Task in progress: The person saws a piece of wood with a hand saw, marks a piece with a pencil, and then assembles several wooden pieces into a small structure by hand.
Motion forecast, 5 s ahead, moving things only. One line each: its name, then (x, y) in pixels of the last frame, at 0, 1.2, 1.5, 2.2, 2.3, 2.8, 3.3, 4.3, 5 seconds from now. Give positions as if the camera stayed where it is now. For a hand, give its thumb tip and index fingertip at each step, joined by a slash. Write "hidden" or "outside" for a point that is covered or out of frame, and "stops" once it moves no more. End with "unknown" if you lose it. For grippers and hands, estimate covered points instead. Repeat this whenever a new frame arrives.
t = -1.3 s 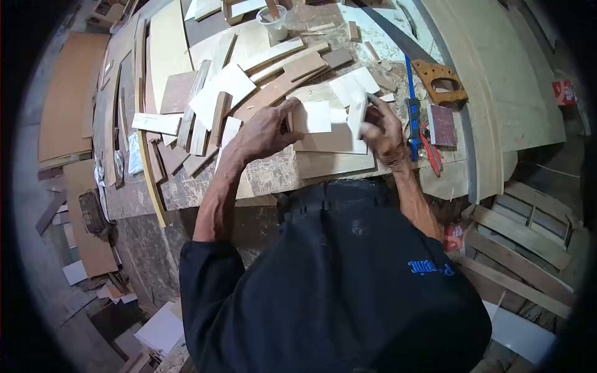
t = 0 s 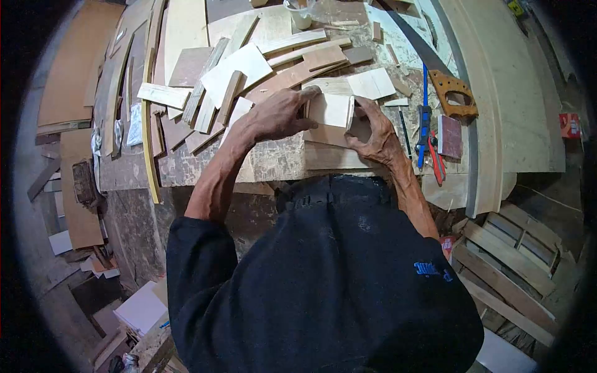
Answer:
left hand: (311, 126)/(316, 93) (308, 132)/(316, 91) (311, 135)/(318, 91) (313, 135)/(315, 88) stops

